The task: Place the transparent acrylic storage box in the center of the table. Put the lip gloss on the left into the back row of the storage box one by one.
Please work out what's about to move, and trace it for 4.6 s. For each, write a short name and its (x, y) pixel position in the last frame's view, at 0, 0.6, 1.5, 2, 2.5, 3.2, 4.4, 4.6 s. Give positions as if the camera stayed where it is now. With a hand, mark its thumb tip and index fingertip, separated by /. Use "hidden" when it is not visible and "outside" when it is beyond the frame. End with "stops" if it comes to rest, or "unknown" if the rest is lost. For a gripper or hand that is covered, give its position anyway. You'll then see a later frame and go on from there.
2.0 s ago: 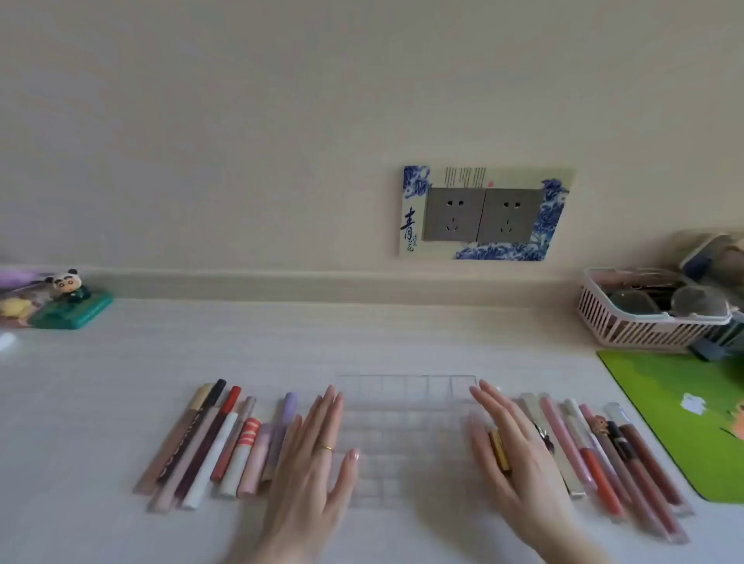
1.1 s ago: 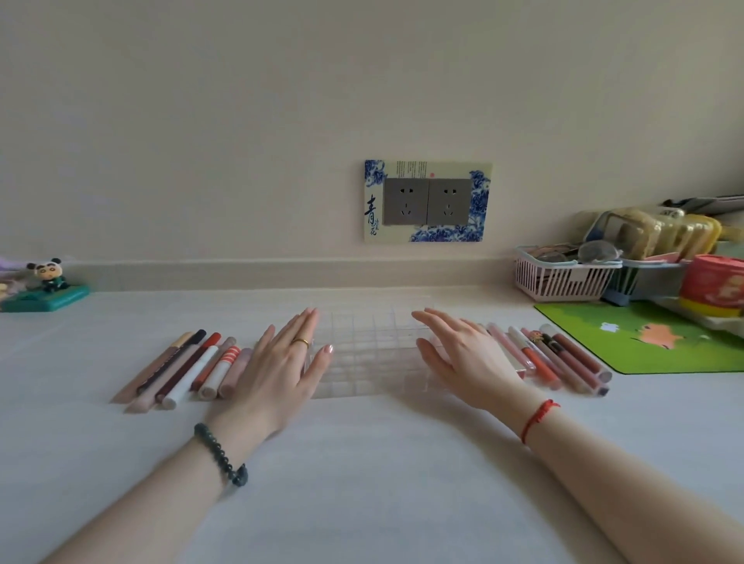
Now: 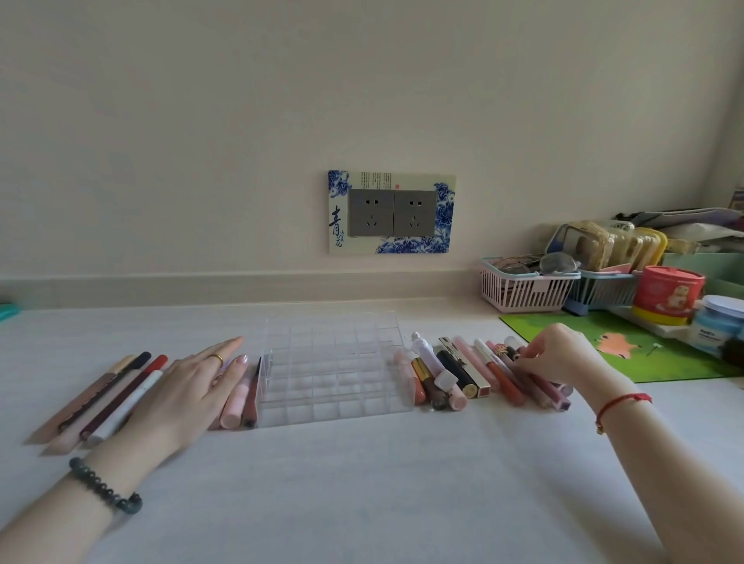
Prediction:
pink lip gloss with bear charm: (522, 374) (521, 374) (493, 298) (308, 261) (283, 300) (279, 304) (272, 303) (272, 303)
peach lip gloss with gold cap: (81, 400) (81, 400) (81, 400) (81, 400) (81, 400) (81, 400) (108, 372) (112, 368)
left hand: (243, 359)/(244, 332) (242, 358)/(244, 335) (260, 361)/(261, 326) (272, 363)/(263, 333) (269, 360)/(263, 321) (269, 361)/(263, 326) (104, 351)/(114, 349) (88, 376)/(96, 374)
right hand: (516, 362)/(521, 370) (511, 360)/(523, 367) (486, 305)/(486, 322) (301, 271)/(305, 256) (279, 300)/(278, 299) (275, 309)/(278, 305) (318, 335)/(314, 332) (322, 338)/(317, 338)

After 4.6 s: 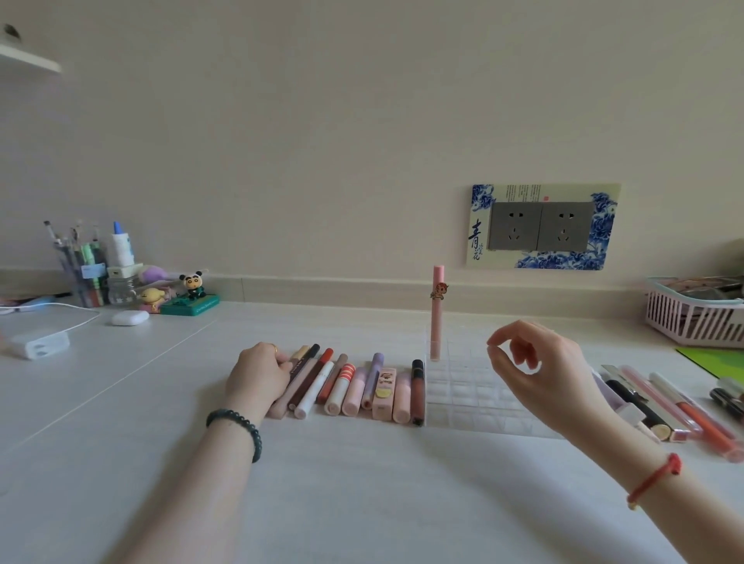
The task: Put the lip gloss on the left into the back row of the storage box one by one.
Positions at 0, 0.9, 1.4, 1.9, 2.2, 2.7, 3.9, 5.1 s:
peach lip gloss with gold cap: (298, 355) (402, 330) (456, 346) (471, 291) (465, 314) (460, 314) (460, 314) (469, 301)
left hand: (283, 360)/(286, 359) (393, 334)/(404, 319) (456, 360)/(460, 345) (398, 338)/(401, 329) (389, 335)/(393, 328) (385, 337)/(389, 330) (310, 356)/(296, 363) (275, 372)/(276, 380)
right hand: (492, 351)/(490, 351) (457, 357)/(454, 339) (452, 334)/(451, 332) (462, 276)/(468, 278) (456, 301)/(460, 299) (452, 305)/(455, 297) (451, 319)/(456, 307) (480, 384)/(490, 363)

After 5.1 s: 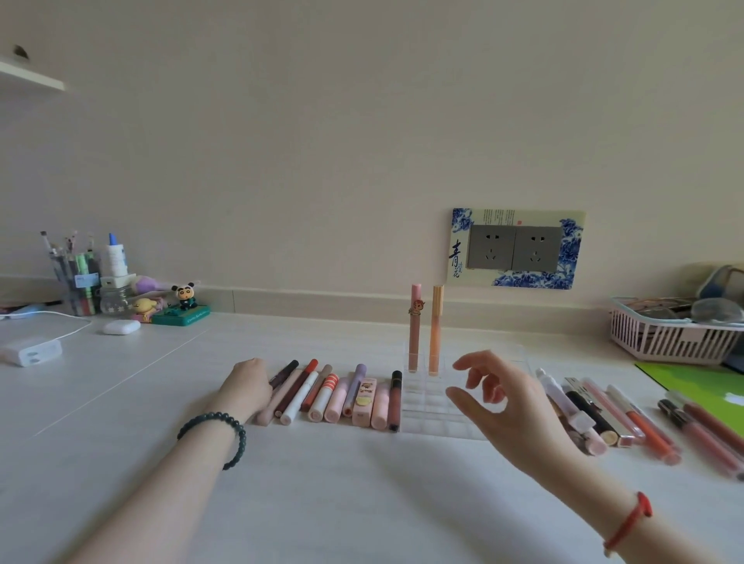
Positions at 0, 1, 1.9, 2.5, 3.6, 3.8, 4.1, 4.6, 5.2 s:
dark lip gloss with black cap: (280, 376) (480, 305) (459, 330) stops
red lip gloss with red cap: (295, 388) (295, 388) (295, 388) (295, 388) (295, 388) (295, 388) (295, 388) (298, 377) (296, 363)
left hand: (262, 381)/(264, 388) (471, 312)/(481, 306) (445, 344)/(456, 320) (444, 347)/(449, 322) (286, 382)/(282, 376) (291, 380)/(296, 370) (292, 383)/(295, 374) (292, 378)/(298, 371) (297, 372)/(300, 370)
right hand: (448, 392)/(455, 373) (476, 300)/(475, 295) (459, 329)/(456, 321) (455, 332)/(454, 322) (344, 379)/(342, 364) (331, 377)/(323, 370) (318, 355)/(320, 351) (316, 360)/(322, 360) (301, 345)/(314, 353)

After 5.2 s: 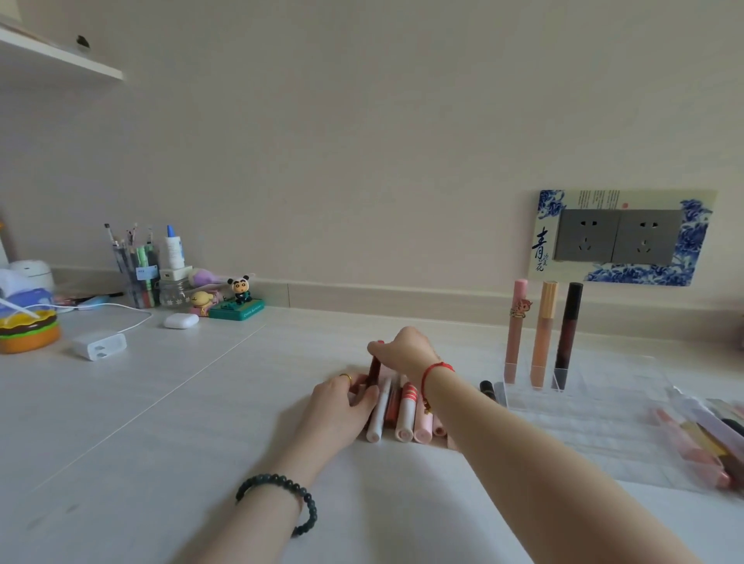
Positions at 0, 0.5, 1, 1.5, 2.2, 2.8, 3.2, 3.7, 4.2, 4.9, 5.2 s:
red lip gloss with red cap: (374, 370) (432, 322) (669, 303) (610, 318) (600, 338) stops
slim pale pink lip gloss: (377, 409) (377, 409) (377, 409) (377, 409) (377, 409) (377, 409) (372, 406) (367, 403) (375, 361) (697, 329) (664, 323)
left hand: (373, 380)/(374, 376) (431, 355)/(435, 371) (510, 444)/(523, 418) (505, 446)/(532, 417) (504, 449)/(520, 412) (503, 450)/(529, 415) (462, 395)/(460, 374) (367, 399)/(354, 385) (357, 366)/(362, 360) (547, 395)/(562, 385) (524, 412)/(534, 382)
right hand: (373, 347)/(389, 357) (418, 332)/(421, 315) (650, 295)/(654, 277) (598, 311)/(598, 294) (588, 335)/(589, 316) (610, 330)/(614, 303) (658, 352)/(656, 333) (484, 405)/(475, 394) (483, 405)/(472, 393) (660, 330)/(657, 316) (642, 321)/(638, 307)

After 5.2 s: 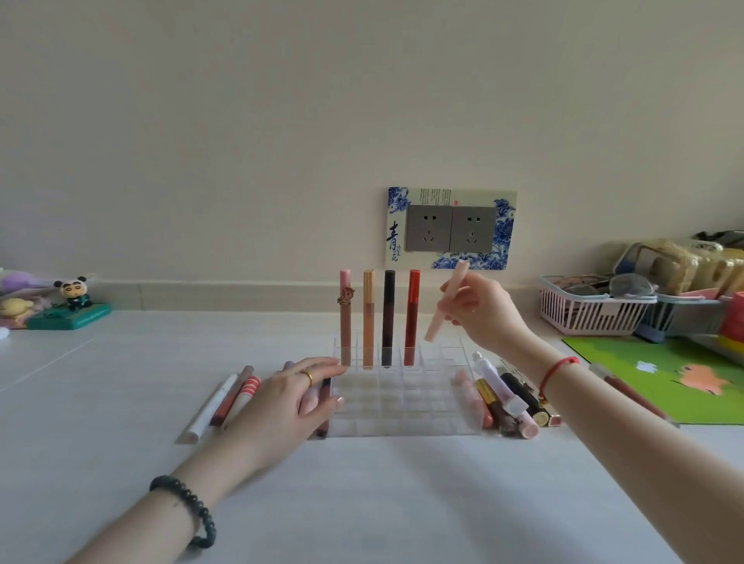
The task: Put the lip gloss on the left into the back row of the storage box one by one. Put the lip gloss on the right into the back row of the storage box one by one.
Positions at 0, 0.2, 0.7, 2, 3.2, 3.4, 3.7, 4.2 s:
slim pale pink lip gloss: (446, 301) (434, 319) stops
lilac lip gloss with white figurine cap: (498, 385) (498, 385) (498, 385) (502, 379) (499, 297) (506, 293) (488, 290) (471, 298)
right hand: (441, 300)/(440, 289) (429, 319)/(429, 305) (430, 327)/(427, 305) (492, 372)/(521, 388) (475, 311)/(480, 296) (473, 304)/(479, 294) (467, 302)/(465, 293) (459, 309)/(459, 306)

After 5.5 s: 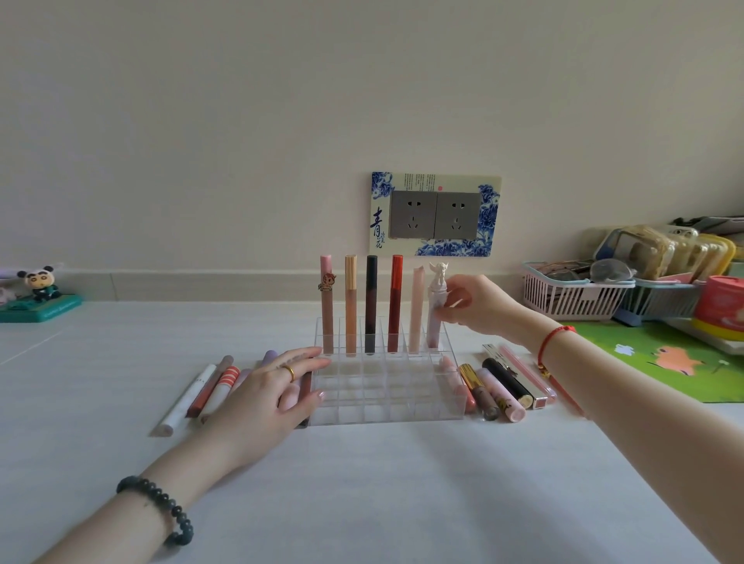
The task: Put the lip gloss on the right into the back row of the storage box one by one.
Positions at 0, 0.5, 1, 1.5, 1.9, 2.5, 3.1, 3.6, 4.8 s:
rounded translucent pink lip gloss: (527, 372) (527, 372) (527, 372) (527, 372) (528, 367) (411, 291) (321, 311) (323, 325) (324, 325)
left hand: (323, 386)/(335, 356) (321, 388)/(334, 360) (322, 391)/(338, 361) (322, 394)/(343, 366) (325, 391)/(343, 363) (333, 334)/(336, 306) (328, 315)/(325, 304) (327, 323)/(328, 315) (322, 325)/(322, 313)
right hand: (433, 312)/(433, 296) (437, 316)/(432, 298) (519, 333)/(518, 320) (520, 356)/(541, 388) (505, 342)/(546, 374) (407, 321)/(399, 301) (320, 320)/(325, 308) (319, 328)/(325, 328) (320, 331)/(323, 316)

